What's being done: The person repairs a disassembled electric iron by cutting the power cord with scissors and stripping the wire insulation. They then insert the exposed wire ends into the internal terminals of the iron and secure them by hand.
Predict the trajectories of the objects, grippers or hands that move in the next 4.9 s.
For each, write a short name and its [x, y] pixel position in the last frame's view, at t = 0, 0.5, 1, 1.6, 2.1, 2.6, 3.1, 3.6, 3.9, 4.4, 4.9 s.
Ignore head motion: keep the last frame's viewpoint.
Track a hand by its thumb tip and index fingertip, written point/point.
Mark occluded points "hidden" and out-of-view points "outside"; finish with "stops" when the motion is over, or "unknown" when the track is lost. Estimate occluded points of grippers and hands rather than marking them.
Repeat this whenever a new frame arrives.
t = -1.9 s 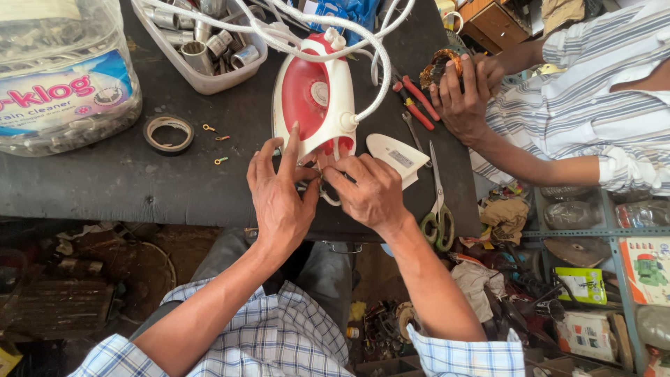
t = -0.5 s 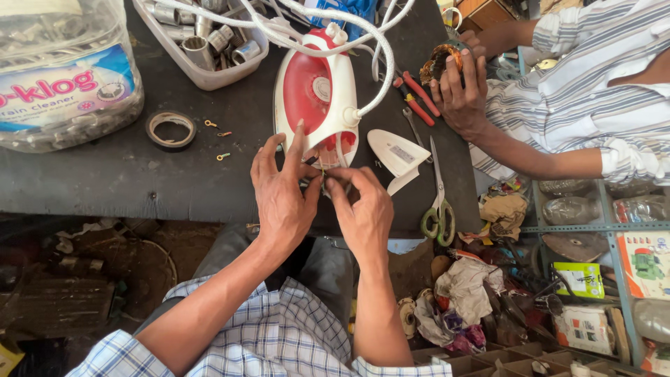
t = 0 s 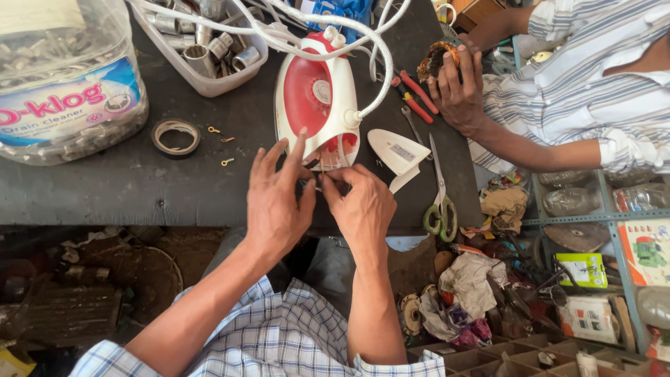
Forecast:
red and white electric iron: [318, 99] [320, 93] [321, 88] [319, 85] [316, 81] [318, 78] [317, 78] [320, 80] [324, 84] stops
white braided power cord: [366, 30] [371, 28] [376, 24] [376, 22] [372, 22] [377, 20] [379, 24] [384, 35] [381, 38] [381, 40] [384, 44]
left hand: [310, 183]/[299, 130] [316, 164]/[334, 88] [314, 169]/[327, 89] [308, 166]/[328, 89] [313, 164]/[335, 78] [323, 160]/[326, 70] [321, 161]/[323, 69] [320, 178]/[368, 164] [329, 175]/[377, 159] stops
right hand: [323, 176]/[330, 177] [336, 171]/[339, 167] [334, 155]/[328, 151] [329, 158]/[326, 149] [323, 161]/[323, 147] [329, 163]/[332, 155] [322, 165]/[334, 155] [331, 193]/[346, 179] [335, 189]/[343, 183] [338, 184]/[345, 177] [340, 187]/[352, 180]

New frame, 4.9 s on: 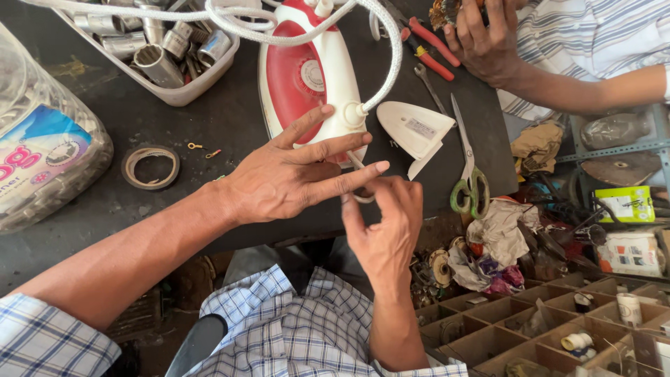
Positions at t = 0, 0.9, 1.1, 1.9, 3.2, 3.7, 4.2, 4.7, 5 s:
white braided power cord: [375, 7] [380, 12] [382, 13] [345, 2] outside outside outside stops
left hand: [333, 183]/[382, 166] [335, 185]/[383, 161] [338, 184]/[384, 161] [348, 148]/[347, 68] [343, 208]/[336, 76] [310, 192]/[332, 115] [321, 181]/[310, 92] [310, 163]/[300, 89] [297, 160]/[302, 95]
right hand: [345, 193]/[357, 185] [344, 196]/[360, 182] [344, 192]/[359, 175] [358, 178]/[360, 167] [336, 176]/[352, 158] [330, 155]/[346, 153] [335, 163]/[342, 146] [338, 156]/[361, 141] [337, 156]/[356, 124]

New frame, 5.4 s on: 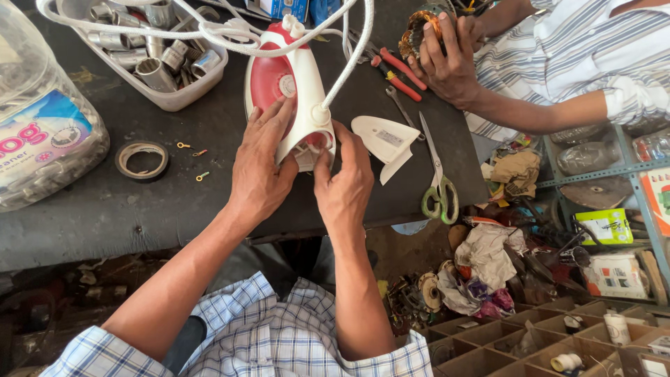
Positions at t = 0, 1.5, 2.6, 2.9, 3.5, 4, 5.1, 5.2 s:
red and white electric iron: [291, 96] [290, 92] [291, 94] [286, 91] [280, 82] [279, 78] [286, 93] [288, 91]
left hand: [286, 156]/[291, 100] [295, 149]/[296, 112] [293, 156]/[301, 113] [292, 153]/[297, 111] [305, 145]/[294, 102] [298, 147]/[298, 102] [312, 145]/[294, 106] [313, 147]/[296, 109]
right hand: [323, 147]/[333, 120] [323, 145]/[330, 117] [327, 147]/[345, 119] [298, 204]/[311, 164] [284, 197]/[287, 153] [290, 188]/[286, 156] [320, 146]/[331, 117] [320, 147]/[330, 121]

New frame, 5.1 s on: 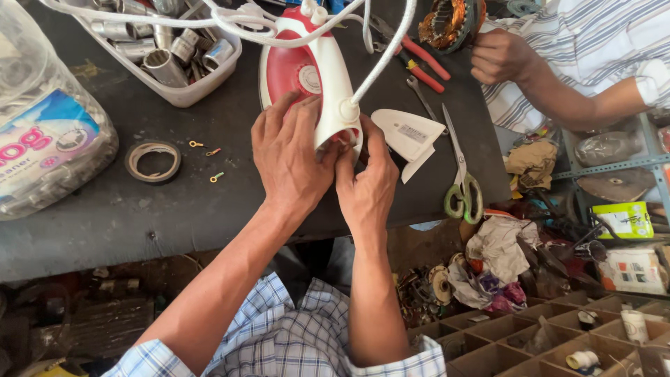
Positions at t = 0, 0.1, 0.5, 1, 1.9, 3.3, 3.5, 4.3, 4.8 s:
red and white electric iron: [311, 86] [313, 84] [313, 87] [311, 86] [314, 100] [356, 77] [361, 72] [356, 73] [343, 73]
white plastic iron rear cover: [409, 136] [409, 136] [409, 136] [409, 136] [403, 138] [426, 138] [433, 136] [443, 137] [414, 122]
left hand: [337, 141]/[321, 101] [337, 143]/[322, 103] [334, 138]/[324, 107] [339, 141]/[322, 110] [321, 193]/[308, 97] [370, 144]/[335, 52] [376, 135]/[336, 50] [377, 130]/[336, 51] [367, 124]/[337, 58]
right hand: [345, 143]/[359, 112] [346, 143]/[357, 116] [346, 129]/[357, 123] [353, 173]/[367, 141] [398, 170]/[427, 126] [408, 167]/[446, 145] [415, 166]/[451, 147] [471, 166]/[446, 136] [379, 178]/[450, 125]

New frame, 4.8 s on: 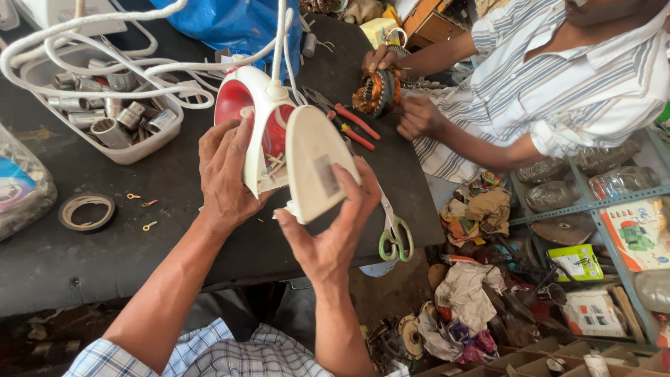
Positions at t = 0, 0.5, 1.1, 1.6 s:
red and white electric iron: [258, 126] [254, 126] [263, 129] [275, 119]
white plastic iron rear cover: [317, 165] [296, 162] [301, 162] [317, 154]
left hand: [287, 169]/[247, 114] [282, 170]/[249, 116] [281, 184]/[263, 119] [293, 190]/[285, 119]
right hand: [280, 216]/[343, 167] [250, 205]/[314, 162] [255, 200]/[314, 158] [272, 193]/[328, 143]

